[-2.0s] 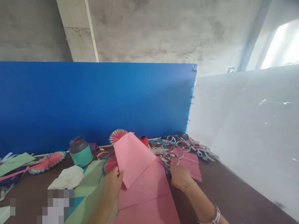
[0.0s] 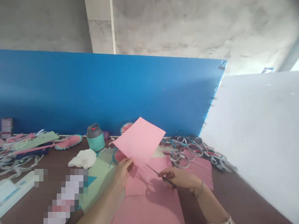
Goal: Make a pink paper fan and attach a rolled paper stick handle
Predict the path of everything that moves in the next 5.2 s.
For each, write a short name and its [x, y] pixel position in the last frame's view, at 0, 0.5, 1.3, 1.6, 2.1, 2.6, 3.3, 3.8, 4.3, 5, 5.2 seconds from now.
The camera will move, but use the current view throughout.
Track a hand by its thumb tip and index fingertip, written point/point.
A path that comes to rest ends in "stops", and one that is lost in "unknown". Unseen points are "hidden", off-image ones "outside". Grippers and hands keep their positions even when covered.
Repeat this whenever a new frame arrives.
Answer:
pink paper sheet: [140, 142] [140, 145] [140, 157] [141, 158] [140, 159] [140, 158] [140, 158] [140, 159] [140, 159] [145, 151] [139, 153]
black-handled scissors: [162, 176] [173, 170] [179, 175] stops
left hand: [135, 157]/[132, 160] [136, 159]/[134, 162] [149, 182]/[147, 185] [140, 182]/[142, 187] [138, 183]/[140, 188] [139, 179]/[140, 186] [137, 183]/[142, 182] [132, 191]/[138, 180] [130, 192]/[133, 195] [134, 169]/[132, 178] [146, 168]/[148, 175]
right hand: [164, 186]/[159, 180] [181, 178]/[177, 174] [161, 176]/[158, 179] [162, 180]/[159, 183] [161, 180]/[161, 184] [160, 177]/[161, 183] [156, 176]/[156, 180] [158, 184]/[154, 183] [160, 182]/[158, 185] [161, 169]/[156, 169] [151, 177]/[146, 178]

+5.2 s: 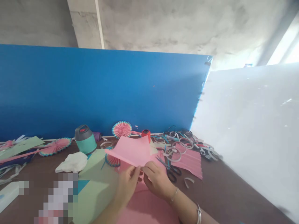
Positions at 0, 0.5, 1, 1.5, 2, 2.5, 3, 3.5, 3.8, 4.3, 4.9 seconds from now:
pink paper sheet: [132, 151] [134, 133] [134, 138] [133, 142] [136, 144] stops
black-handled scissors: [169, 169] [165, 165] [164, 167] [152, 173] [149, 174] stops
left hand: [140, 166]/[143, 171] [134, 167]/[138, 168] [132, 160]/[131, 165] [133, 159]/[132, 163] [135, 161]/[133, 162] stops
right hand: [145, 173]/[141, 174] [175, 173]/[168, 166] [170, 172]/[167, 170] [155, 178]/[155, 178] [151, 181]/[152, 178] stops

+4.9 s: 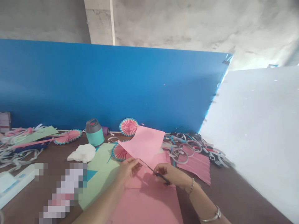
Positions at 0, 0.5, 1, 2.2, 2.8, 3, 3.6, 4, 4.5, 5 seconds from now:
pink paper sheet: [143, 143] [145, 145] [145, 143] [146, 146] [146, 144] [146, 145] stops
right hand: [155, 181]/[154, 177] [154, 181]/[154, 177] [154, 181]/[154, 177] [153, 182]/[152, 177] [151, 180]/[153, 177] [151, 179]/[154, 177] [152, 178]/[152, 176] [153, 174]/[150, 173] [155, 176]/[150, 172] [153, 177]/[150, 175]

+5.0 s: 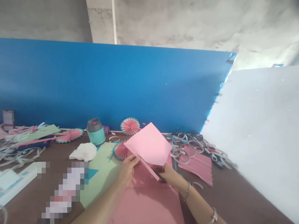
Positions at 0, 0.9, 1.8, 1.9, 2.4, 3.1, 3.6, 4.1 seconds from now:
black-handled scissors: [158, 175] [157, 175] [148, 168] [148, 168] [150, 169] stops
narrow folded pink paper strip: [143, 162] [143, 163] [146, 166] [146, 166] [146, 167] stops
right hand: [154, 177]/[151, 175] [151, 176]/[149, 172] [147, 177]/[146, 173] stops

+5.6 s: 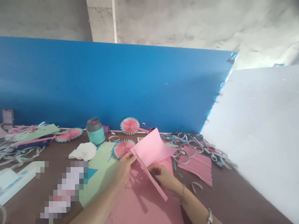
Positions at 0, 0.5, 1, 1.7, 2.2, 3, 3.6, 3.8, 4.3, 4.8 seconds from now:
pink paper sheet: [152, 147] [154, 149] [155, 150] [163, 151] [164, 162] [172, 163] stops
black-handled scissors: [152, 173] [152, 173] [152, 172] [165, 159] [170, 150] [164, 162] stops
narrow folded pink paper strip: [148, 174] [151, 177] [152, 179] [149, 173] [148, 178] [148, 169] [149, 169] [149, 169] [150, 167] [153, 165]
left hand: [139, 156]/[140, 151] [141, 158]/[142, 155] [143, 159]/[144, 157] [136, 156]/[136, 154] [136, 155]/[136, 154] [143, 158]/[143, 161] [141, 157]/[141, 156] [143, 158]/[143, 159] [134, 153]/[134, 150] [121, 160]/[125, 155]
right hand: [148, 179]/[148, 175] [150, 179]/[148, 174] [150, 178]/[149, 173] [161, 155]/[167, 149] [169, 155]/[171, 155] [149, 171]/[151, 179] [152, 173]/[152, 179] [151, 171]/[153, 179] [153, 169]/[154, 177] [154, 166]/[156, 174]

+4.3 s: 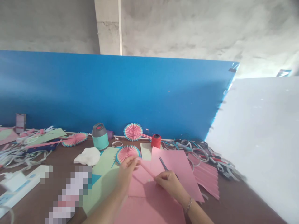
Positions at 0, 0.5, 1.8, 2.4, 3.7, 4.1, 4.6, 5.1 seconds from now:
narrow folded pink paper strip: [153, 175] [156, 174] [162, 186] [162, 186] hidden hidden hidden hidden
pink pleated paper fan with blue rim: [128, 156] [128, 155] [137, 158] stops
thin white tape roll: [189, 166] [189, 166] [190, 162] [160, 159] [151, 169] [154, 165] [154, 166] [157, 165]
left hand: [137, 160]/[137, 157] [124, 166]/[128, 162] [130, 165]/[135, 162] [142, 165]/[143, 159] [144, 169]/[148, 162] [145, 170]/[149, 165] [144, 168]/[145, 172] [145, 168]/[140, 165]
right hand: [156, 178]/[157, 186] [157, 174]/[159, 183] [191, 164]/[191, 161] [167, 164]/[166, 163] [156, 176]/[155, 183] [156, 176]/[153, 178] [157, 176]/[153, 178] [160, 172]/[155, 173]

